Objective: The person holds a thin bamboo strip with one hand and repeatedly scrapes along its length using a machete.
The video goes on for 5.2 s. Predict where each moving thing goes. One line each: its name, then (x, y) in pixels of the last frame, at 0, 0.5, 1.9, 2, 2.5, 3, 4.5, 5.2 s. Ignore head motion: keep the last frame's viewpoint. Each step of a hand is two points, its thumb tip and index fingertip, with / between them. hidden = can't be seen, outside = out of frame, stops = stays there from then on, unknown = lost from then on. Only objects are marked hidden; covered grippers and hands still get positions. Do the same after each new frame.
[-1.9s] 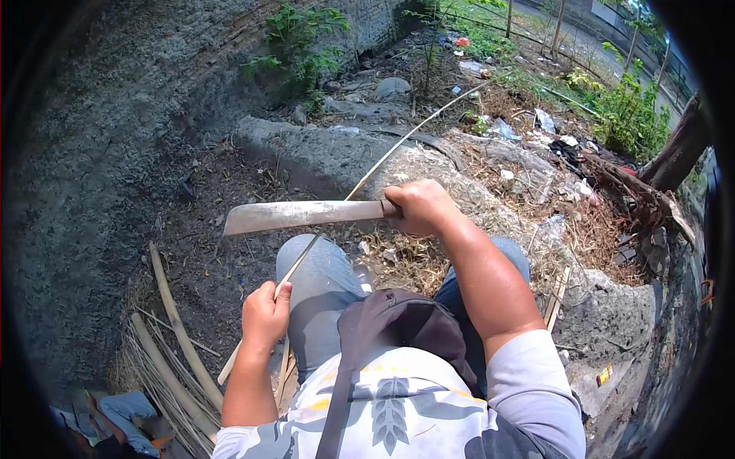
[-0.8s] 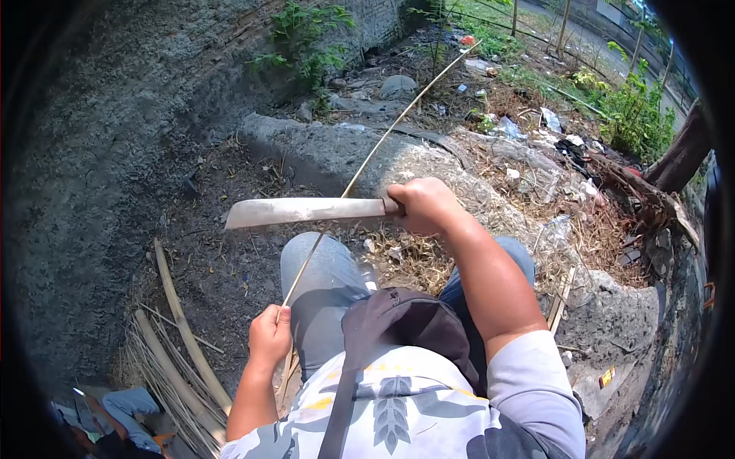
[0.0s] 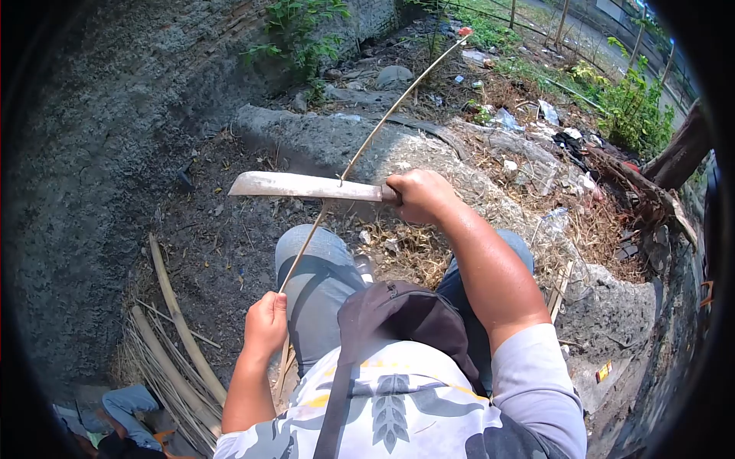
machete with wooden handle: (323, 187) (380, 114) (324, 188) (324, 211) (336, 169) (423, 96) (341, 139) (341, 144)
thin bamboo strip: (345, 174) (337, 178) (352, 179) (348, 191) (329, 186) (333, 205) (325, 176) (332, 186)
left hand: (284, 294)/(279, 308) (273, 305)/(270, 318) (285, 319)/(287, 333) (281, 317)/(282, 332) (260, 326)/(256, 340) (247, 348)/(239, 363) (259, 315)/(256, 326) (256, 315)/(252, 323)
right hand: (402, 205)/(398, 195) (429, 171)/(426, 163) (406, 206)/(402, 196) (406, 210)/(401, 199) (414, 198)/(410, 188) (443, 161)/(447, 158) (406, 186)/(416, 177) (395, 190)/(410, 181)

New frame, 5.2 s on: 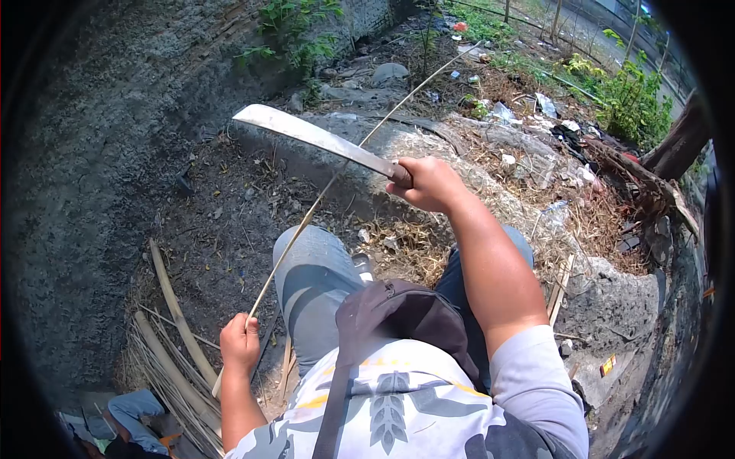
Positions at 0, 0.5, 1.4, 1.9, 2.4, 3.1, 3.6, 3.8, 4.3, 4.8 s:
machete with wooden handle: (334, 143) (336, 165) (312, 178) (312, 189) (304, 184) (327, 166) (322, 160) (323, 150) (320, 160) (313, 219)
thin bamboo strip: (327, 186) (316, 197) (314, 161) (320, 169) (322, 168) (338, 185) (331, 180) (337, 172) (334, 180) (334, 171)
left hand: (255, 317)/(251, 325) (244, 324)/(240, 336) (268, 291)/(270, 307) (283, 270)/(286, 288) (296, 263)/(305, 284) (303, 279)/(310, 298) (297, 277)/(306, 299) (296, 273)/(306, 297) (297, 284)/(308, 305) (300, 274)/(311, 297)
right hand: (389, 188)/(405, 178) (392, 196)/(404, 182) (382, 196)/(393, 183) (387, 198)/(391, 187) (379, 201)/(380, 191) (396, 187)/(398, 179) (398, 166)/(400, 163) (404, 158)/(406, 157) (400, 188)/(392, 172) (381, 206)/(379, 198)

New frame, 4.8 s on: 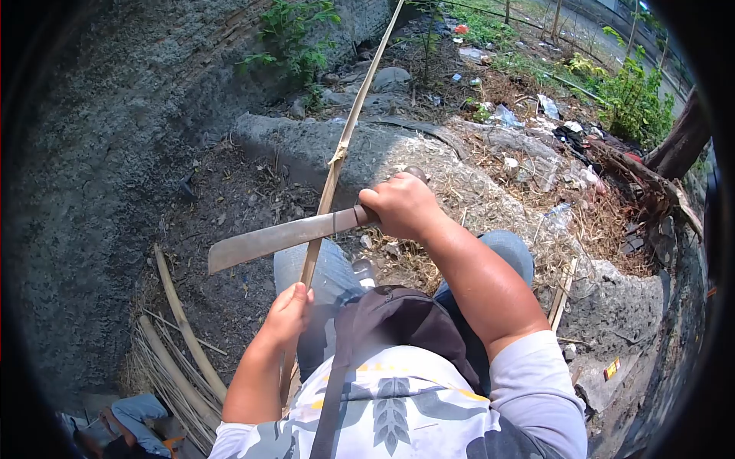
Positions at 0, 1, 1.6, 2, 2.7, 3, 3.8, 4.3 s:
machete with wooden handle: (311, 227) (366, 76) (371, 68) (318, 129) (288, 197) (293, 195) (326, 119) (342, 121)
thin bamboo strip: (332, 179) (334, 179) (262, 178) (335, 186) (354, 199) (356, 197) (362, 193) (340, 184)
left hand: (299, 281)/(310, 304) (294, 287)/(304, 308) (279, 283)/(286, 274) (298, 288)/(297, 291) (316, 288)/(309, 287) (313, 290)/(304, 290) (285, 297)/(276, 285) (282, 291)/(276, 298)
right hand: (379, 214)/(377, 206) (402, 160)/(414, 159) (405, 158)/(415, 157) (381, 187)/(390, 175) (362, 219)/(362, 200) (360, 224)/(360, 201) (366, 202)/(364, 187) (393, 173)/(403, 151)

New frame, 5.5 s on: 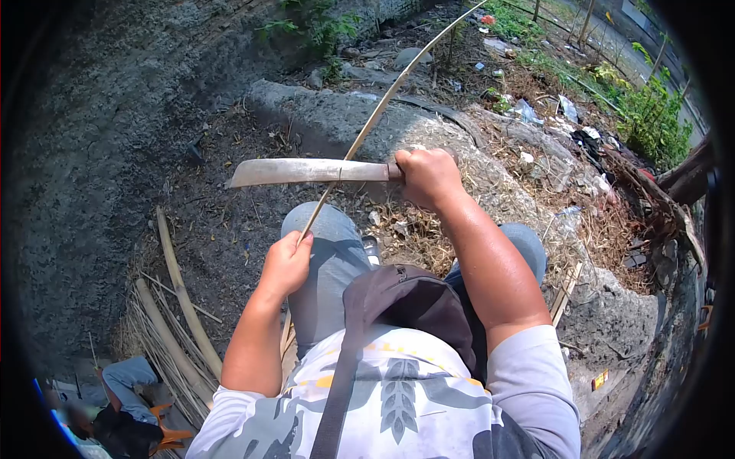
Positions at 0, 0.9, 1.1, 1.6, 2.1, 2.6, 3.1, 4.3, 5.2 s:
machete with wooden handle: (328, 170) (336, 172) (324, 168) (328, 159) (331, 168) (314, 201) (314, 200) (326, 165) (341, 147)
thin bamboo strip: (349, 154) (342, 150) (361, 152) (351, 156) (352, 151) (331, 156) (347, 156) (344, 153) (350, 163)
left hand: (310, 235)/(305, 251) (328, 256)/(315, 262) (332, 253)/(315, 259) (330, 269)/(313, 270) (318, 279)/(303, 278) (314, 289)/(296, 282) (328, 282)/(310, 275) (319, 272)/(298, 270) (323, 260)/(307, 270)
right hand: (408, 175)/(411, 168) (410, 183)/(413, 174) (403, 178)/(405, 169) (409, 175)/(408, 168) (412, 176)/(410, 168) (389, 197)/(389, 188) (390, 198)/(390, 188) (410, 192)/(403, 182) (415, 178)/(415, 168)

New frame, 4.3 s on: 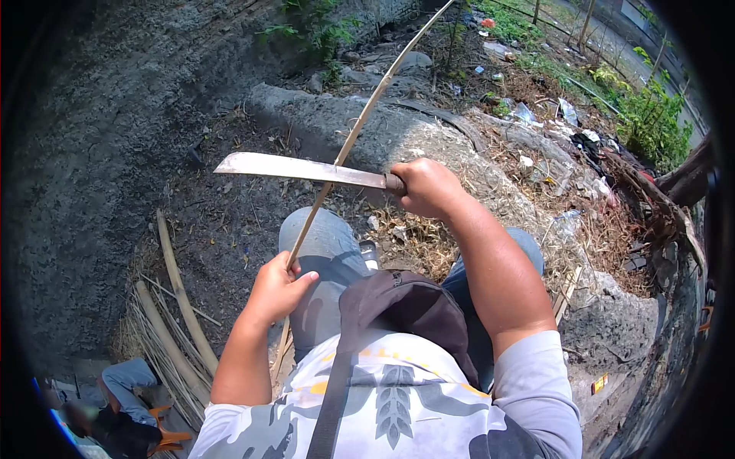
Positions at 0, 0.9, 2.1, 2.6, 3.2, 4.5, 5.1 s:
machete with wooden handle: (323, 171) (338, 152) (338, 194) (328, 205) (340, 163) (349, 131) (344, 139)
thin bamboo strip: (341, 158) (347, 168) (361, 175) (347, 169) (348, 149) (326, 148) (347, 158)
left hand: (315, 277)/(295, 275) (320, 265)/(304, 275) (289, 274)/(281, 290) (278, 279)/(271, 294) (274, 284)/(268, 299) (269, 282)/(278, 302) (300, 256)/(311, 281)
right hand: (406, 197)/(400, 188) (412, 183)/(411, 173) (410, 192)/(409, 183) (395, 202)/(397, 193) (412, 183)/(415, 177) (425, 162)/(430, 156) (423, 168)/(423, 159)

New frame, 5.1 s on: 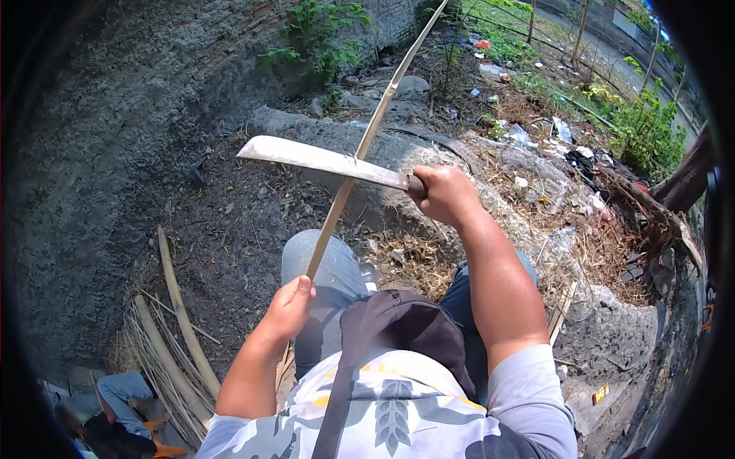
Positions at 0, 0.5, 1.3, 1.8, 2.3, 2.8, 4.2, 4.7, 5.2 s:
machete with wooden handle: (346, 165) (353, 171) (462, 100) (328, 229) (340, 174) (354, 179) (325, 189) (365, 165) (358, 159)
thin bamboo strip: (348, 184) (352, 193) (368, 196) (333, 189) (345, 194) (351, 193) (345, 183) (359, 184) (354, 181)
left hand: (304, 276)/(314, 300) (299, 288)/(305, 308) (285, 312)/(289, 329) (314, 309)/(305, 311) (316, 299)/(309, 311) (309, 306)/(293, 313) (317, 288)/(302, 301) (303, 300)/(294, 309) (290, 297)/(282, 312)
right hand: (419, 193)/(420, 184) (425, 194)/(422, 186) (461, 162)/(468, 161) (399, 221)/(398, 212) (407, 206)/(411, 197) (414, 206)/(419, 198) (391, 217)/(403, 209) (417, 201)/(427, 194) (418, 195)/(421, 190)

